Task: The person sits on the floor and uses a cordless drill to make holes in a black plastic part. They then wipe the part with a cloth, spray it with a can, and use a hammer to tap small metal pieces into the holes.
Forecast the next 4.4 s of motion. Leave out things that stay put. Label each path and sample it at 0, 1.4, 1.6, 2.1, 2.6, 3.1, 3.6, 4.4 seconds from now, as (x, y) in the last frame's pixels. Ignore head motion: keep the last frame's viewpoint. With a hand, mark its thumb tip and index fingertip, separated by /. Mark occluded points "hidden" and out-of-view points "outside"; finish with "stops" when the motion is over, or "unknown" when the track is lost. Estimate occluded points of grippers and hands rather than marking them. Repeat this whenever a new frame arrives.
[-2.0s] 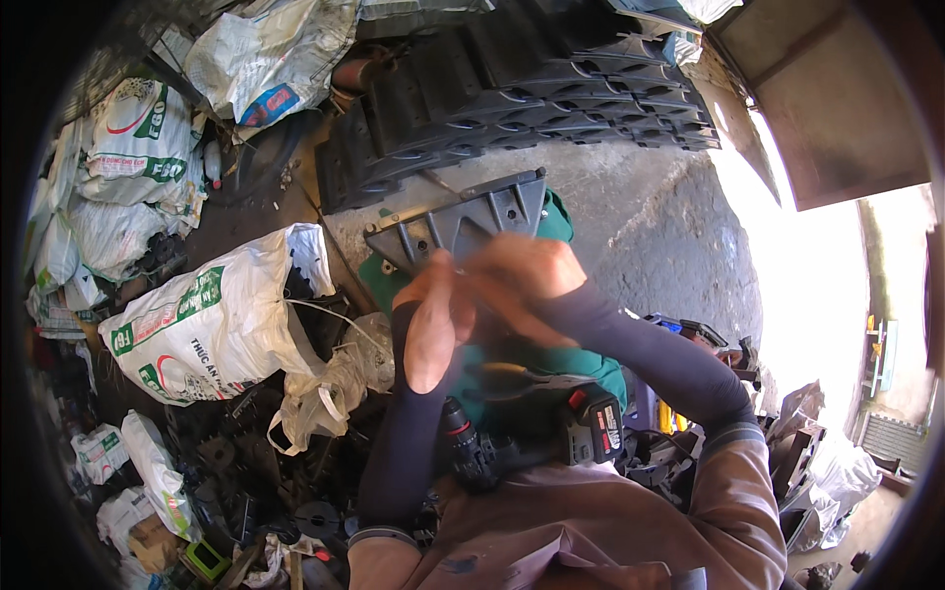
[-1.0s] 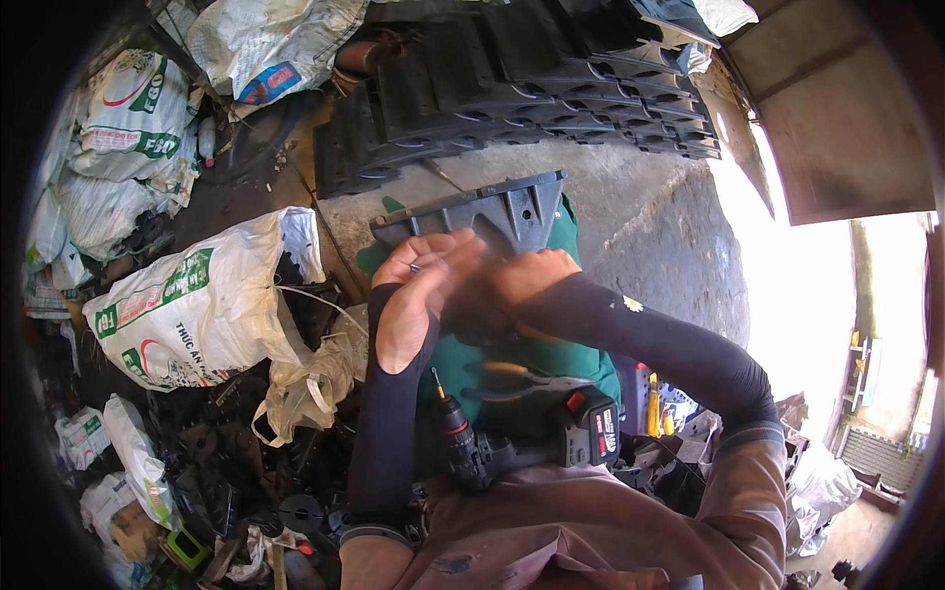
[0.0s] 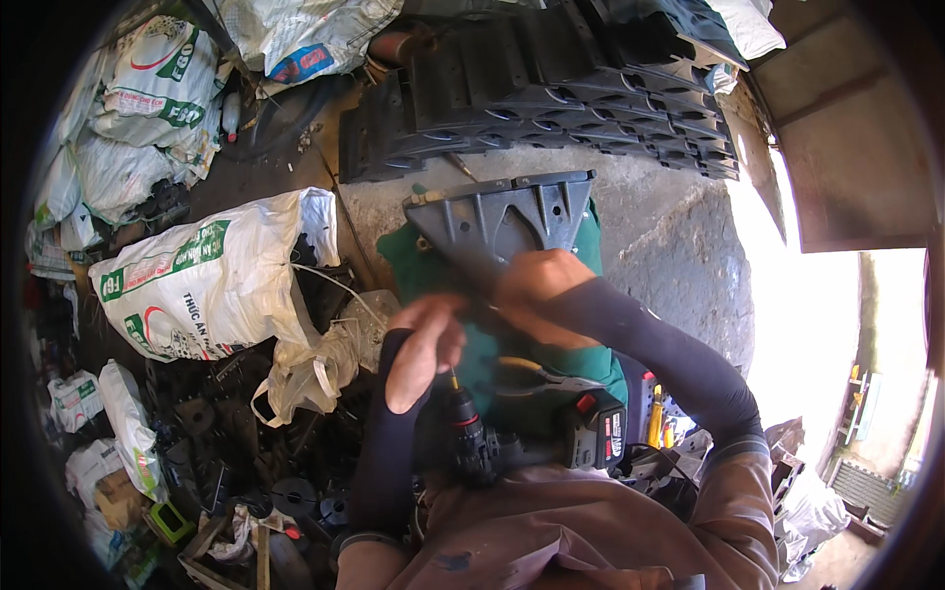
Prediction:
black triangular plastic part: (505, 233) (497, 238) (496, 251) (509, 246) (513, 248) (512, 247) (521, 245) (522, 253)
pliers with yellow and black handles: (543, 379) (543, 379) (543, 379) (536, 380) (662, 373) (620, 377) (572, 357) (631, 383)
left hand: (442, 299)/(456, 294) (485, 312)/(483, 325) (489, 307)/(483, 322) (448, 294)/(461, 306) (490, 278)/(483, 308) (486, 281)/(488, 301) (489, 285)/(487, 301) (443, 280)/(459, 291)
right hand: (509, 308)/(507, 302) (523, 266)/(518, 231) (533, 217)/(537, 166) (540, 362)/(543, 328) (585, 393)/(617, 351) (545, 350)/(586, 324) (521, 342)/(553, 330) (572, 395)/(579, 377)

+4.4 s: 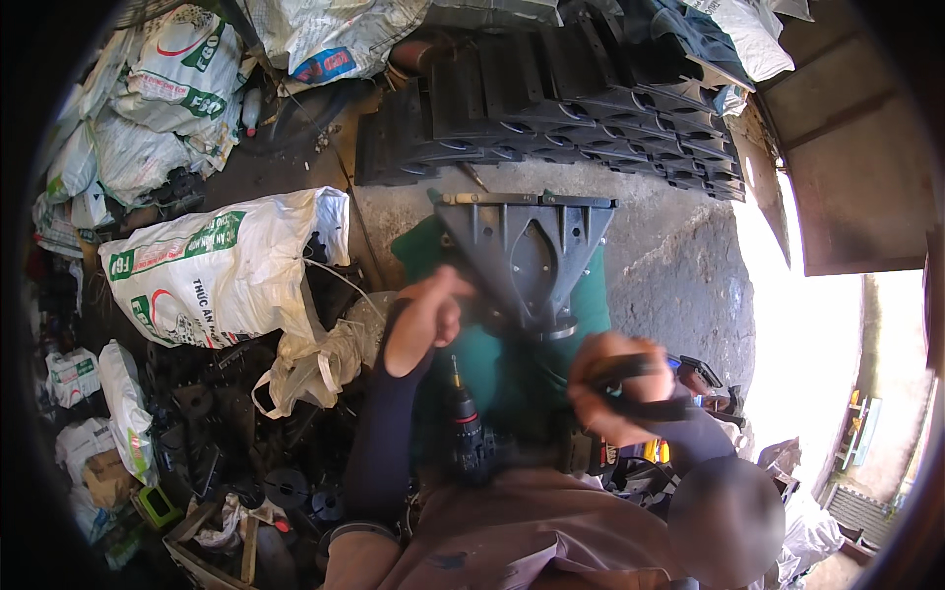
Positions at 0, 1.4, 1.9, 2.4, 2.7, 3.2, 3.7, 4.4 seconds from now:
black triangular plastic part: (529, 258) (532, 231) (542, 233) (520, 254) (530, 262) (528, 262) (527, 242) (534, 252)
pliers with yellow and black handles: (628, 386) (540, 373) (540, 373) (540, 373) (529, 372) (526, 401) (537, 312) (610, 351)
left hand: (452, 280)/(466, 292) (444, 283)/(460, 280) (455, 275)/(469, 279) (470, 278)/(467, 280) (472, 279)/(469, 282) (452, 284)/(458, 279) (468, 297)/(466, 277) (469, 296)/(473, 285)
right hand: (570, 394)/(577, 375) (495, 287)/(491, 276) (469, 299)/(473, 276) (532, 321)/(535, 296) (536, 401)/(541, 369) (545, 410)/(536, 376) (490, 303)/(493, 281) (510, 317)/(529, 286)

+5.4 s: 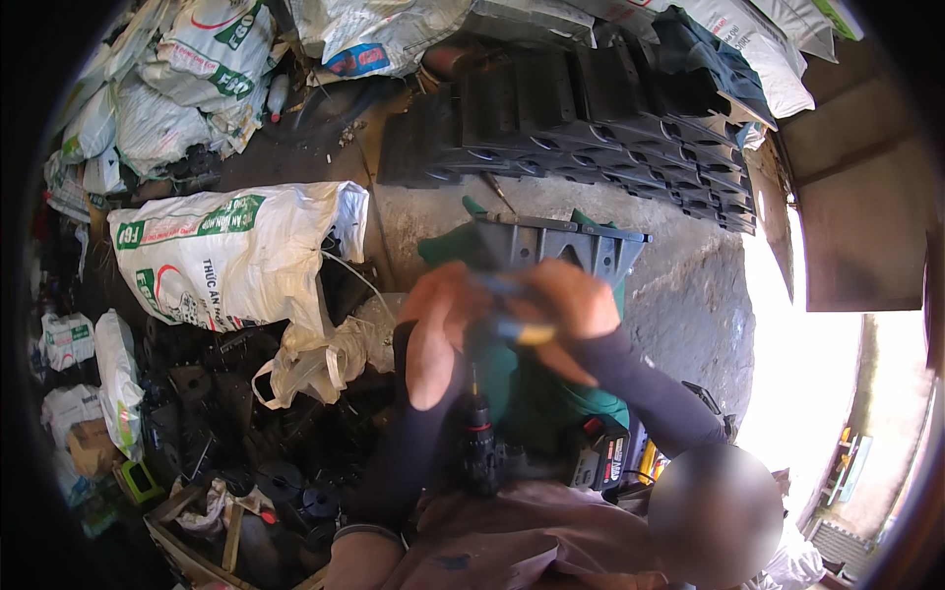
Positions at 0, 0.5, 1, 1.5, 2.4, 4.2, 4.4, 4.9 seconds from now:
black triangular plastic part: (561, 254) (574, 262) (546, 290) (549, 270) (568, 256) (550, 284) (566, 270) (563, 266)
pliers with yellow and black handles: (509, 310) (466, 293) (531, 255) (593, 332) (562, 361) (628, 265) (640, 258) (717, 281)
left hand: (458, 297)/(467, 271) (484, 281)/(486, 272) (476, 262)/(480, 266) (464, 282)/(477, 278) (562, 289)/(587, 281) (542, 298)/(550, 280) (578, 277)/(577, 264) (592, 257)/(559, 271)
right hand: (516, 310)/(512, 285) (494, 274)/(492, 261) (522, 264)/(525, 241) (573, 329)/(572, 304) (578, 348)/(586, 315) (602, 268)/(622, 266) (616, 258)/(625, 261) (715, 268)/(688, 263)

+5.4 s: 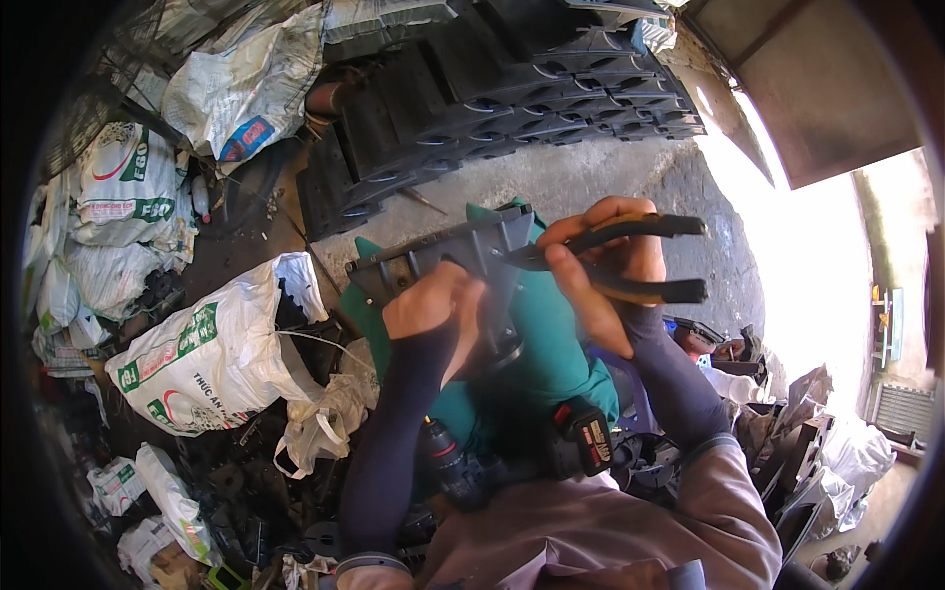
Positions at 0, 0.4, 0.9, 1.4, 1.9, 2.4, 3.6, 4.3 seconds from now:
black triangular plastic part: (461, 265) (457, 272) (446, 282) (444, 290) (444, 290) (444, 290) (444, 290) (457, 294)
pliers with yellow and black handles: (613, 258) (601, 286) (579, 241) (582, 232) (591, 225) (596, 215) (569, 258) (576, 271)
left hand: (481, 287)/(466, 284) (481, 296)/(471, 287) (457, 308)/(449, 300) (386, 395)/(387, 388) (339, 420)/(339, 427) (345, 412)/(345, 414) (342, 348)/(332, 335) (392, 294)/(395, 282)
right hand: (555, 254)/(600, 211) (518, 252)/(547, 224) (534, 232)/(543, 219) (539, 226)/(544, 209) (551, 218)/(554, 204) (558, 203)/(558, 194) (516, 248)/(522, 232) (526, 255)/(529, 237)

